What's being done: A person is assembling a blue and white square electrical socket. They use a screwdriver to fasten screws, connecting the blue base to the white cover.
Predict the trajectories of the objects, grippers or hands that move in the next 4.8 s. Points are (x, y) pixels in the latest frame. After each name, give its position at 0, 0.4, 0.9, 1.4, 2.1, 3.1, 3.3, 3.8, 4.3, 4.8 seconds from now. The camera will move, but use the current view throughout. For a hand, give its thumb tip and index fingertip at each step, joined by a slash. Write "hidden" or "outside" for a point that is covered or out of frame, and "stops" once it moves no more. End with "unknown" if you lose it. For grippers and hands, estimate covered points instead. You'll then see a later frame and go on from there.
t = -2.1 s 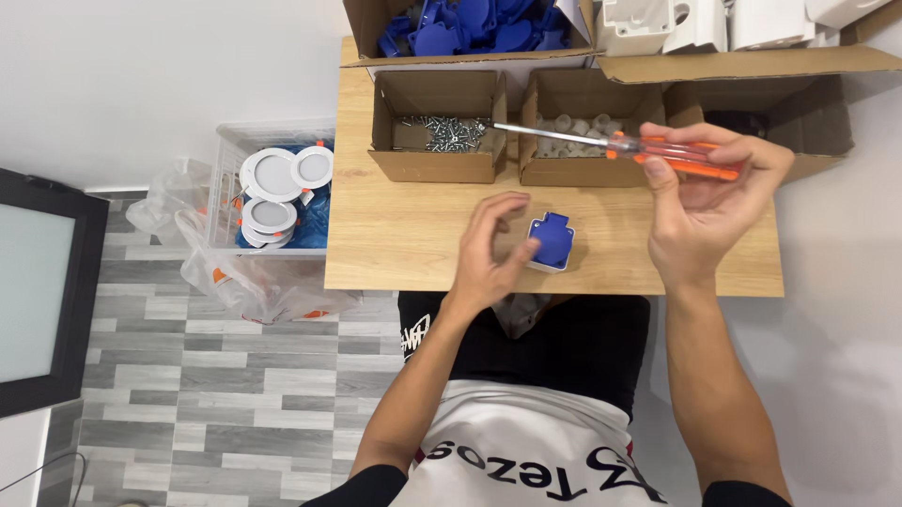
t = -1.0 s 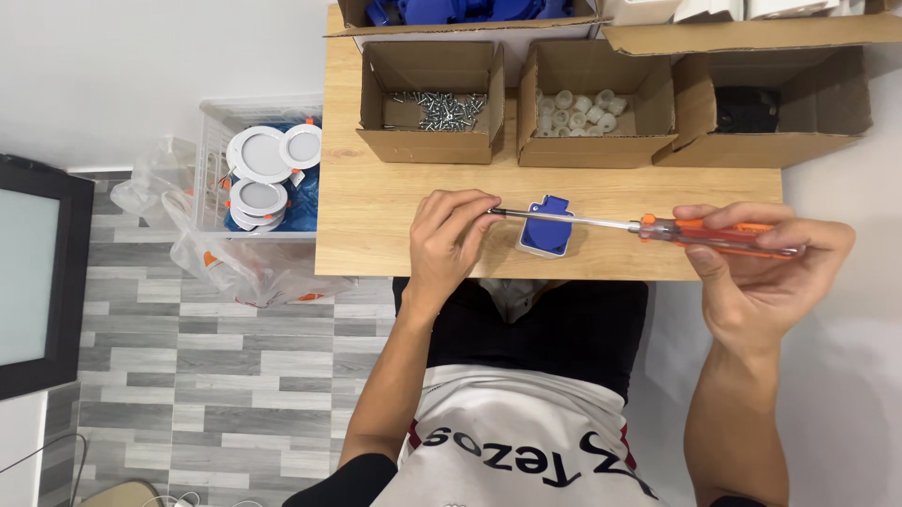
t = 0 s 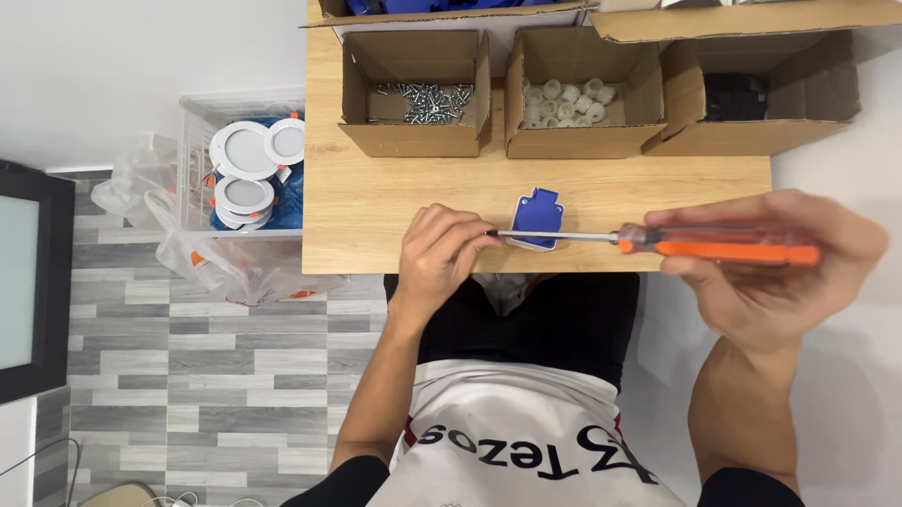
orange-handled screwdriver: (648, 239) (727, 236) (693, 191) (663, 188) (660, 186) (656, 189) (655, 200) (655, 200) (663, 190) (672, 200)
small silver screw: (486, 234) (575, 261) (567, 232) (561, 231) (564, 232) (566, 235) stops
left hand: (498, 234)/(491, 230) (544, 259)/(551, 200) (556, 258)/(551, 204) (562, 276)/(547, 206) (555, 264)/(548, 205) stops
right hand: (670, 264)/(778, 210) (774, 238)/(767, 211) (696, 197)/(831, 137) (657, 201)/(759, 133) (611, 171)/(731, 121) (602, 187)/(715, 127) (620, 160)/(718, 138) (667, 216)/(693, 140) (617, 184)/(726, 122) (689, 218)/(696, 136)

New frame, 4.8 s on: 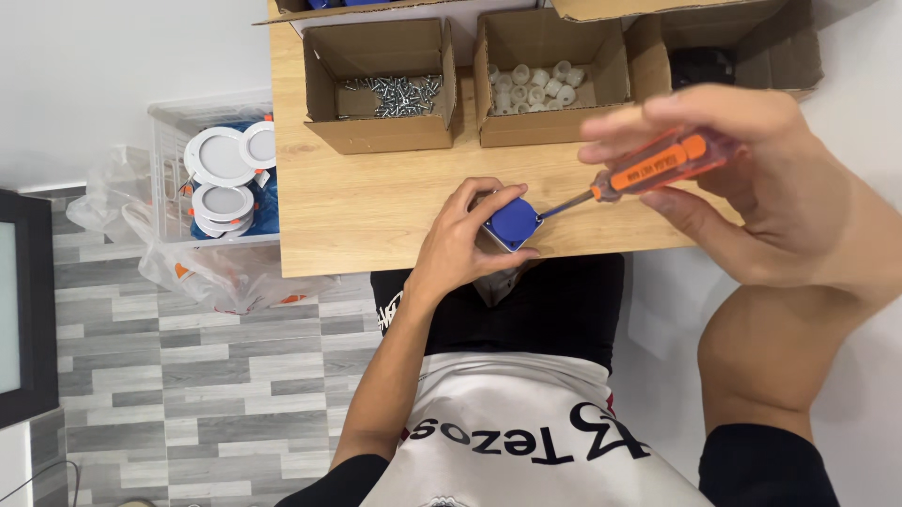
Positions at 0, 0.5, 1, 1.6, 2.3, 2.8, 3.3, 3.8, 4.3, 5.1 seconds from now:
orange-handled screwdriver: (634, 175) (621, 180) (613, 172) (609, 183) (602, 192) (604, 167) (600, 171) (611, 177) (592, 191) (602, 186)
right hand: (654, 192)/(651, 107) (574, 164)/(639, 132) (584, 162)/(609, 105) (549, 197)/(625, 130) (612, 209)/(567, 147) (545, 166)/(625, 89) (612, 193)/(607, 90) (559, 185)/(617, 93) (573, 197)/(568, 145) (542, 166)/(602, 119)

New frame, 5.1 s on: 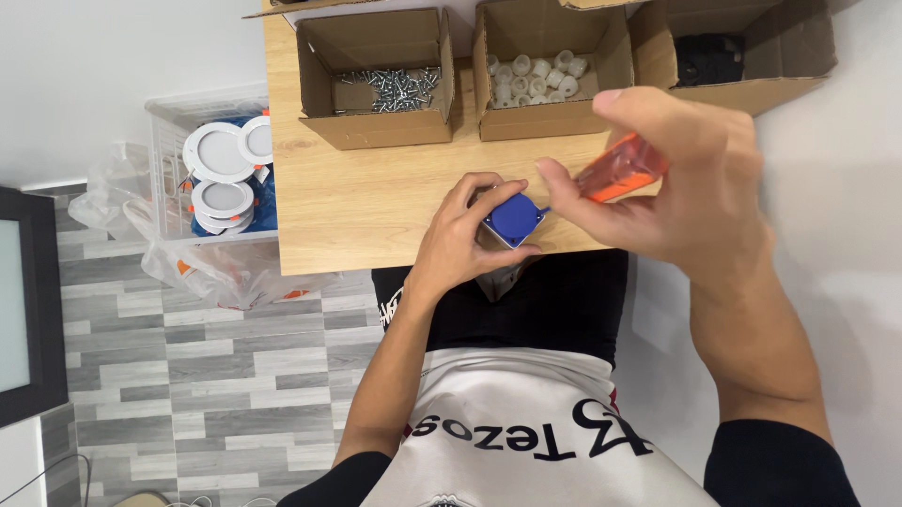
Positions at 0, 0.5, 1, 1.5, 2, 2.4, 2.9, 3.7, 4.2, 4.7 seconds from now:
orange-handled screwdriver: (603, 179) (590, 177) (595, 176) (590, 169) (665, 128) (486, 55) (464, 66) (547, 94) (579, 168) (606, 241)
blue and white square socket: (513, 218) (513, 216) (514, 217) (511, 224) (512, 225) (505, 203) (502, 197) stops
small silver screw: hidden hidden hidden hidden hidden hidden hidden (394, 75) (402, 144) (440, 225)
left hand: (537, 251)/(521, 185) (538, 251)/(522, 185) (539, 252)/(524, 184) (542, 271)/(515, 195) (538, 257)/(510, 195) (527, 229)/(494, 168) (516, 225)/(489, 161) (466, 207)/(437, 163) (422, 161)/(400, 120) (450, 222)/(454, 206)
right hand: (541, 159)/(603, 110) (607, 192)/(582, 118) (558, 207)/(597, 114) (548, 157)/(618, 100) (682, 129)/(720, 97) (498, 68)/(541, 40) (462, 75)/(494, 59) (587, 100)/(652, 88) (645, 170)/(717, 173) (665, 252)/(727, 251)

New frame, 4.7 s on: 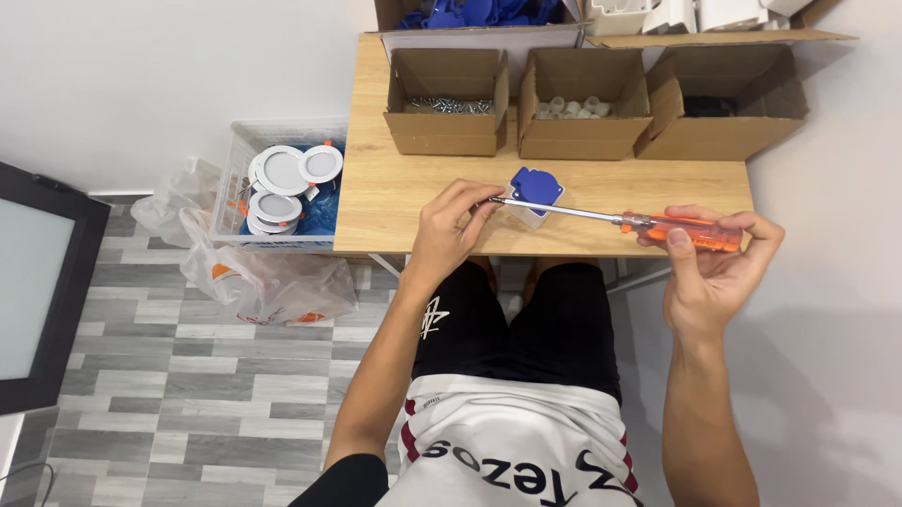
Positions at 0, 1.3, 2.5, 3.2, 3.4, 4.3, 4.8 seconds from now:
orange-handled screwdriver: (627, 221) (657, 203) (630, 129) (625, 164) (624, 150) (630, 156) (636, 152)
small silver screw: (490, 200) (537, 209) (563, 159) (557, 182) (560, 173) (562, 175) (566, 160)
left hand: (496, 203)/(502, 188) (534, 230)/(536, 187) (557, 218)/(547, 170) stops
right hand: (676, 229)/(727, 226) (692, 218)/(751, 173) (648, 151)/(665, 62) (567, 180)/(638, 112) (613, 150)/(628, 98) (593, 139)/(639, 103) (664, 157)/(624, 122)

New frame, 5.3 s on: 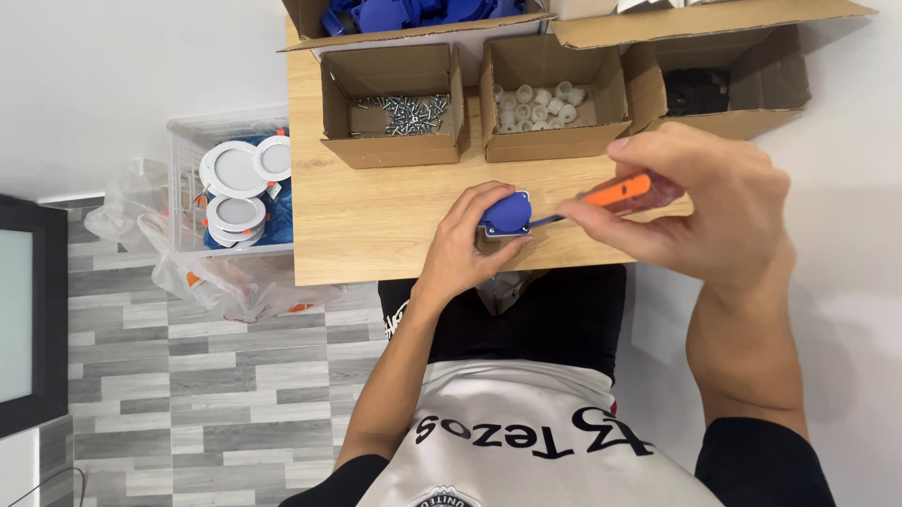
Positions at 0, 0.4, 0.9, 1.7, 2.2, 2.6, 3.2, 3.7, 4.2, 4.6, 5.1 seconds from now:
orange-handled screwdriver: (603, 199) (591, 204) (590, 210) (582, 196) (583, 198) (578, 203) (586, 208) (575, 199) stops
right hand: (561, 209)/(616, 156) (530, 223)/(603, 139) (593, 228)/(589, 177) (577, 227)/(580, 133) (552, 206)/(586, 150) (504, 208)/(572, 145) (600, 217)/(575, 181) (507, 198)/(565, 153) (602, 207)/(568, 176) (533, 188)/(566, 145) (588, 213)/(551, 152)

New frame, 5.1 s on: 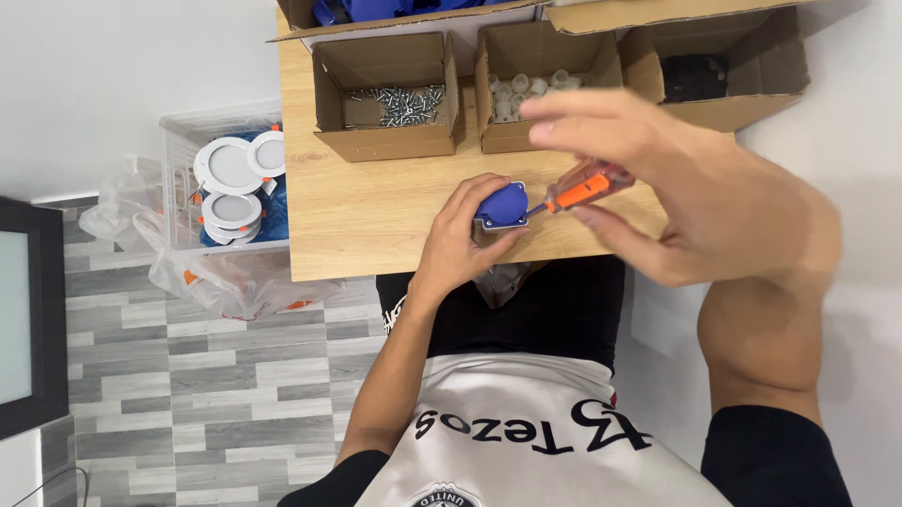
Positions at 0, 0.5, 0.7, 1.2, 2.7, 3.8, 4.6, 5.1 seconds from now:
orange-handled screwdriver: (575, 189) (569, 181) (569, 180) (582, 188) (614, 240) (576, 247) (559, 249) (557, 259)
blue and white square socket: (503, 207) (504, 208) (504, 208) (501, 211) (496, 209) (499, 208) (518, 237) (506, 248)
left hand: (525, 230)/(509, 182) (524, 231)/(510, 183) (524, 231)/(508, 184) (526, 235)/(504, 191) (482, 214)/(481, 193) (510, 227)/(494, 182) (517, 284)/(505, 203) (518, 286)/(496, 209)
right hand: (585, 200)/(547, 137) (533, 201)/(561, 132) (525, 187)/(570, 127) (534, 200)/(559, 130) (611, 221)/(587, 223) (562, 224)/(548, 228) (552, 247)/(540, 205) (533, 267)/(545, 211)

